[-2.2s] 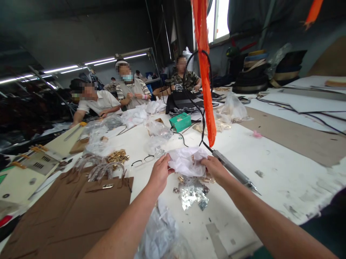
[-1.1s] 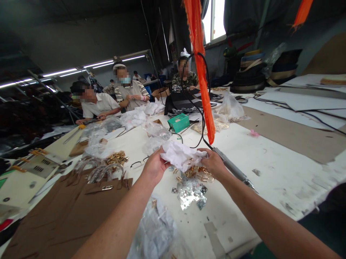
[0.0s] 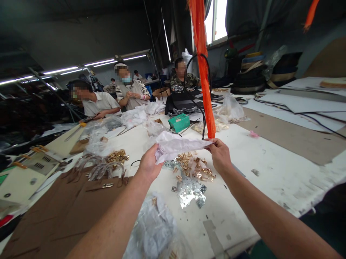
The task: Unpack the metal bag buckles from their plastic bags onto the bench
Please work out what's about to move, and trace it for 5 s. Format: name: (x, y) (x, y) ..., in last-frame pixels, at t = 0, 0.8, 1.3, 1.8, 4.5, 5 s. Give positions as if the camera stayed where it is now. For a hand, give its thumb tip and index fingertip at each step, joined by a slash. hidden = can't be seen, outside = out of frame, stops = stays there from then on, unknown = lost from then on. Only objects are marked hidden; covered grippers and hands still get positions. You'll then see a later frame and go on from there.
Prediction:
white tissue paper buckle wrapper: (178, 147) (78, 214) outside outside hidden hidden
left hand: (159, 143)/(164, 140) (20, 245)/(30, 224) unknown
right hand: (207, 143)/(207, 142) (194, 160)/(195, 159) (194, 150)/(195, 144) (188, 149)/(189, 142) unknown

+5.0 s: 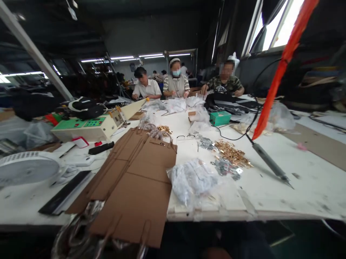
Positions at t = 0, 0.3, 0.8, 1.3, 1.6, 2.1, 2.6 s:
clear plastic bag of wrapped buckles: (194, 183) (194, 183) (192, 182) (194, 160) (194, 152) (192, 182) (192, 184)

